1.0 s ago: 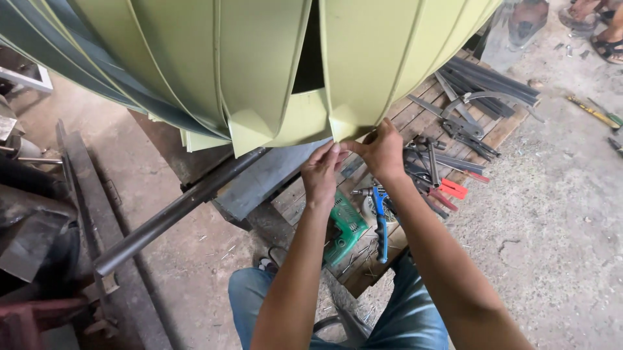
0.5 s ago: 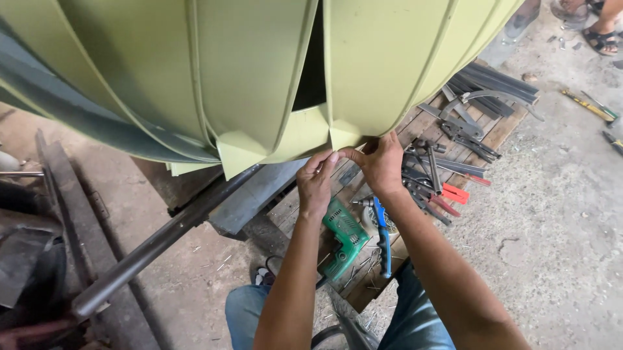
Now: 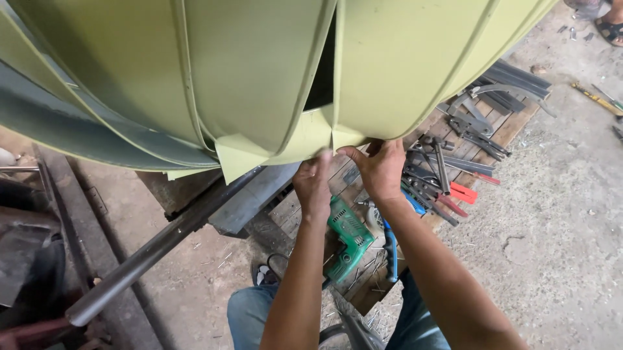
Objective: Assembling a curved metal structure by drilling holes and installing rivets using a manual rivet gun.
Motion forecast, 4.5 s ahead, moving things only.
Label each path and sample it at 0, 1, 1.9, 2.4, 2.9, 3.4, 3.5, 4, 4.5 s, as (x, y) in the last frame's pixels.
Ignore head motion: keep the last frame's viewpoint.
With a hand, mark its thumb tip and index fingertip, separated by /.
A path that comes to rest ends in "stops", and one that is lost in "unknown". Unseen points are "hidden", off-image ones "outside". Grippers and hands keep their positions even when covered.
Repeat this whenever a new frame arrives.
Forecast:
green electric drill: (350, 233) (350, 233) (331, 238) (377, 249) (412, 273) (373, 240) (375, 240) (375, 239) (367, 247)
left hand: (326, 154)/(330, 153) (334, 144)/(320, 135) (322, 154)/(308, 142) (322, 152)/(309, 139) (318, 153)/(302, 141) (324, 149)/(319, 145) (325, 150)/(317, 145) (325, 150)/(321, 146) (321, 154)/(315, 150)
right hand: (339, 148)/(373, 127) (338, 149)/(386, 116) (318, 261)/(348, 258) (369, 269)/(392, 257) (405, 312)/(413, 275) (365, 276)/(390, 238) (366, 275)/(390, 236) (365, 275)/(391, 236) (350, 284)/(381, 243)

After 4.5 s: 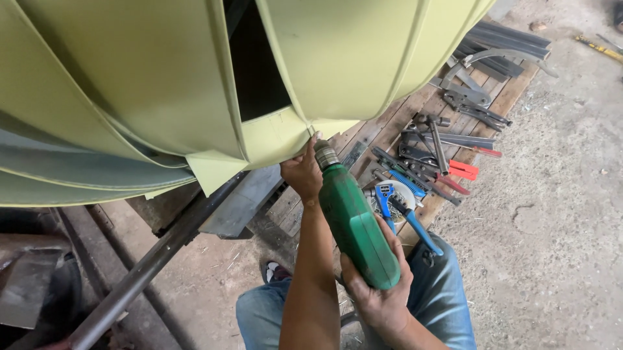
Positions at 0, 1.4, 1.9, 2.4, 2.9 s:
green electric drill: (356, 224) (357, 254) (342, 233) (355, 237) (355, 237)
left hand: (311, 140)/(305, 136) (313, 139)/(299, 129) (312, 143)/(299, 133) (307, 140)/(297, 133) (314, 131)/(303, 122)
right hand: (346, 262)/(375, 219) (358, 264)/(360, 248) (353, 232)/(350, 241) (369, 209)/(401, 191) (372, 196)/(387, 185)

